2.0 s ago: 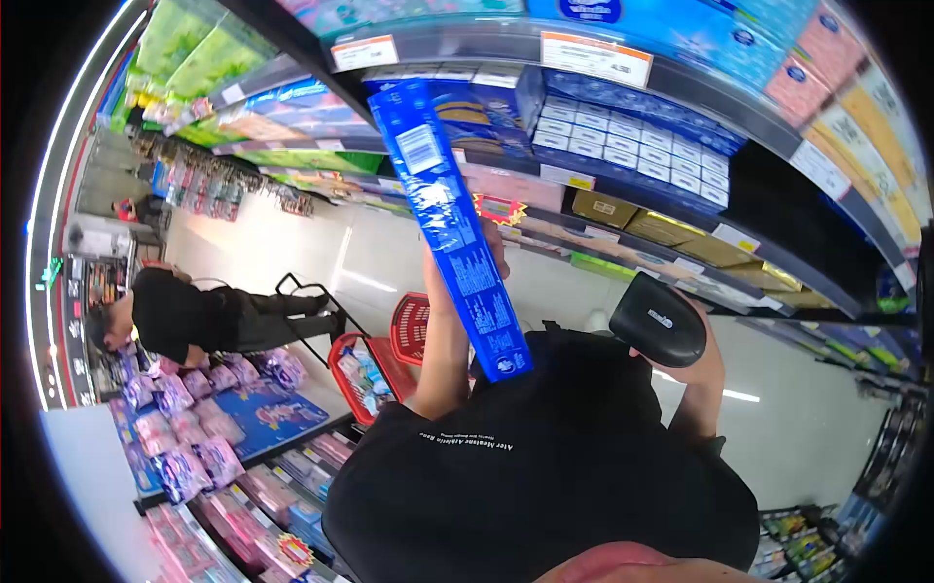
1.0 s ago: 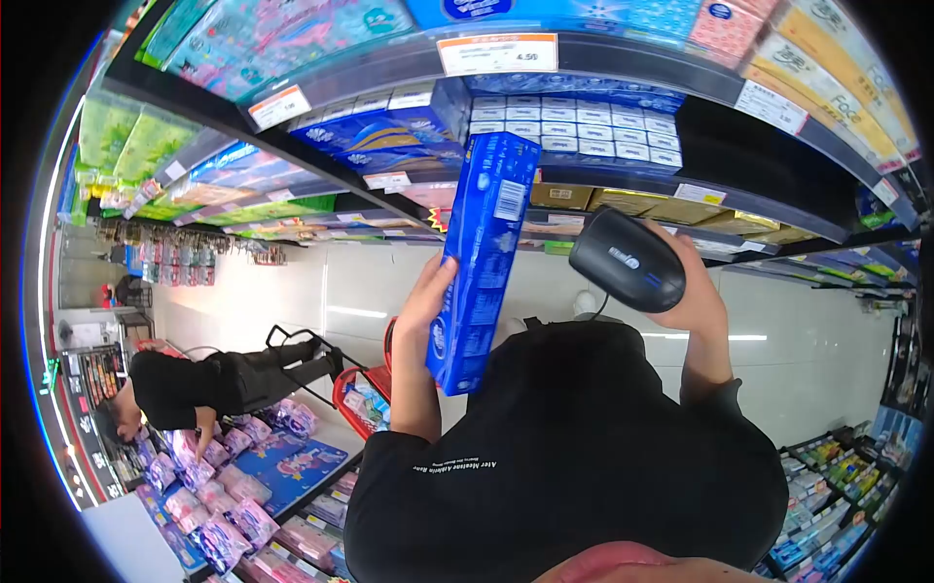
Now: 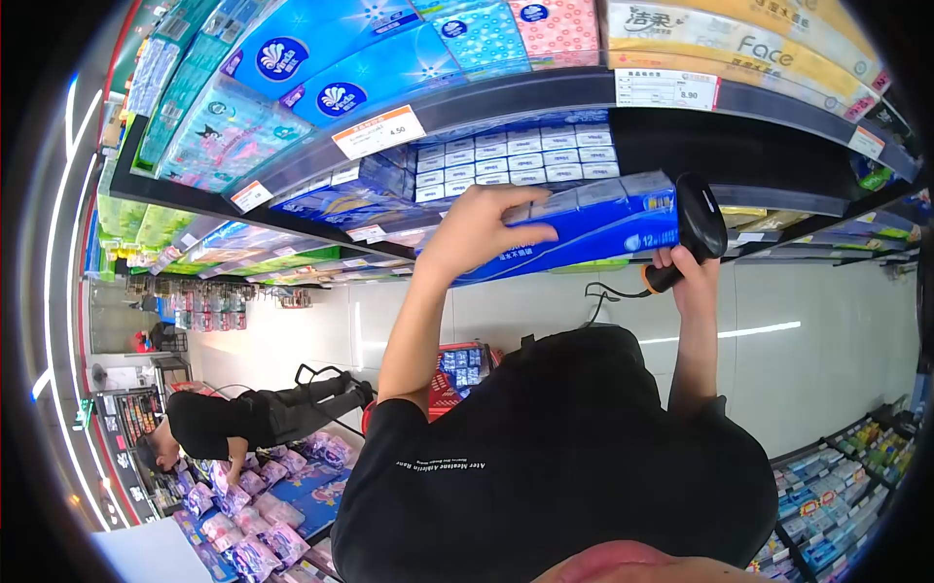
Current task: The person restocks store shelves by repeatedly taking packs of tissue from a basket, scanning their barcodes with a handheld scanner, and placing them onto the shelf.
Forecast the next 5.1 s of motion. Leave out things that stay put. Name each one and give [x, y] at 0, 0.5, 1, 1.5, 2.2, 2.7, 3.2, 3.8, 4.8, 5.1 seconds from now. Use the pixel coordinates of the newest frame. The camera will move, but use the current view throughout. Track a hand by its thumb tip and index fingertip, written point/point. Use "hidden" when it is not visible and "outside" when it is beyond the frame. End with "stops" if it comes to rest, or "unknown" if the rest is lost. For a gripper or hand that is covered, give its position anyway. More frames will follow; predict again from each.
long blue tissue pack: [558, 229] [514, 154] [507, 143] [495, 130] stops
long blue tissue pack: hidden hidden hidden hidden [461, 368] [461, 368] [460, 367] [426, 393] [471, 332] [490, 323]
black handheld barcode scanner: [699, 222] [671, 180] [627, 231] [527, 291] [451, 403] [450, 397] [444, 390] [445, 389] [601, 339] [586, 358]
left hand: [549, 239]/[539, 202] [510, 164]/[503, 129] [477, 158]/[481, 138] [501, 379]/[484, 368] [471, 393]/[476, 393] [449, 367]/[439, 368] [446, 358]/[438, 365] [414, 421]/[416, 413] [494, 395]/[451, 357] [496, 400]/[455, 360]
right hand: [669, 248]/[677, 212] [643, 198]/[648, 173] [607, 257]/[606, 240] [528, 320]/[532, 317] [462, 409]/[453, 394] [451, 407]/[451, 393] [441, 403]/[445, 387] [453, 414]/[451, 380] [612, 362]/[608, 325] [600, 378]/[594, 349]

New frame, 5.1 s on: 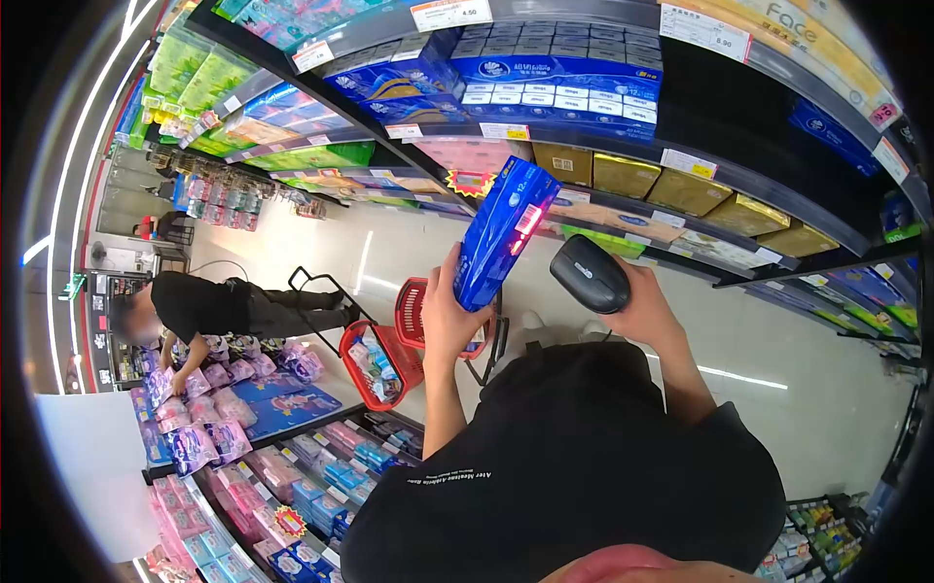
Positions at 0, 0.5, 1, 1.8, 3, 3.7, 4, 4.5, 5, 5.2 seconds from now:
long blue tissue pack: [501, 236] [495, 237] [526, 252] [566, 98] [551, 90] stops
black handheld barcode scanner: [590, 274] [582, 235] [610, 237] [702, 119] [682, 149] [507, 219] [474, 229] [426, 236] [437, 231] [455, 231]
left hand: [486, 304]/[457, 246] [451, 289]/[422, 242] [461, 277]/[457, 229] [504, 107]/[500, 67] [526, 124]/[528, 88] [531, 259]/[531, 217] [489, 257]/[484, 240] [444, 256]/[439, 248] [454, 260]/[449, 252] [469, 260]/[466, 247]
right hand: [600, 299]/[599, 268] [562, 265]/[573, 249] [577, 252]/[598, 237] [663, 127]/[681, 129] [649, 161]/[656, 147] [489, 255]/[502, 194] [573, 243]/[571, 230] [620, 331]/[628, 329] [593, 336]/[585, 326] [588, 345]/[583, 335]

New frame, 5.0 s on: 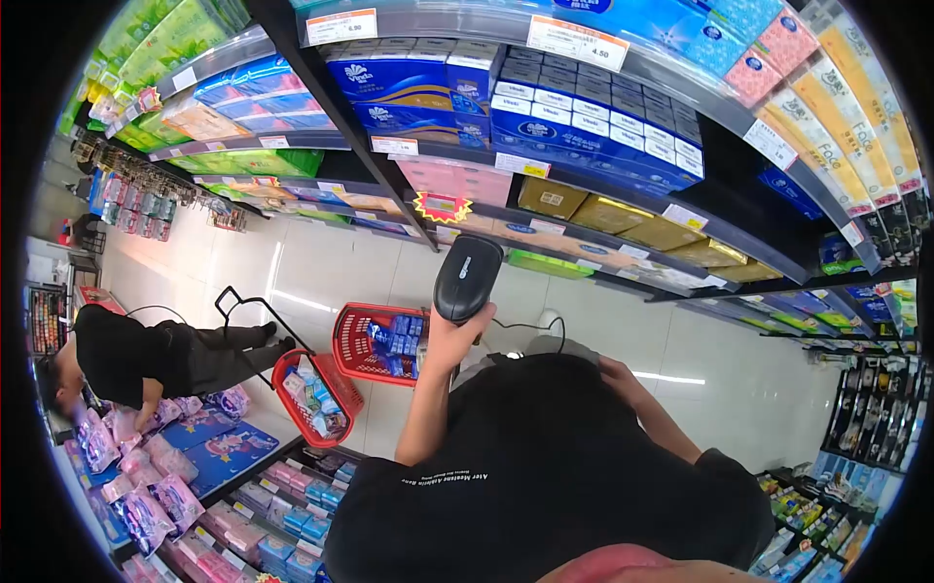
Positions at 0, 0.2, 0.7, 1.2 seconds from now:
black handheld barcode scanner: [467, 278] [487, 279] [504, 277] [501, 275]
left hand: [488, 311]/[483, 303] [505, 311]/[501, 297] [525, 314]/[521, 295] [521, 310]/[516, 291]

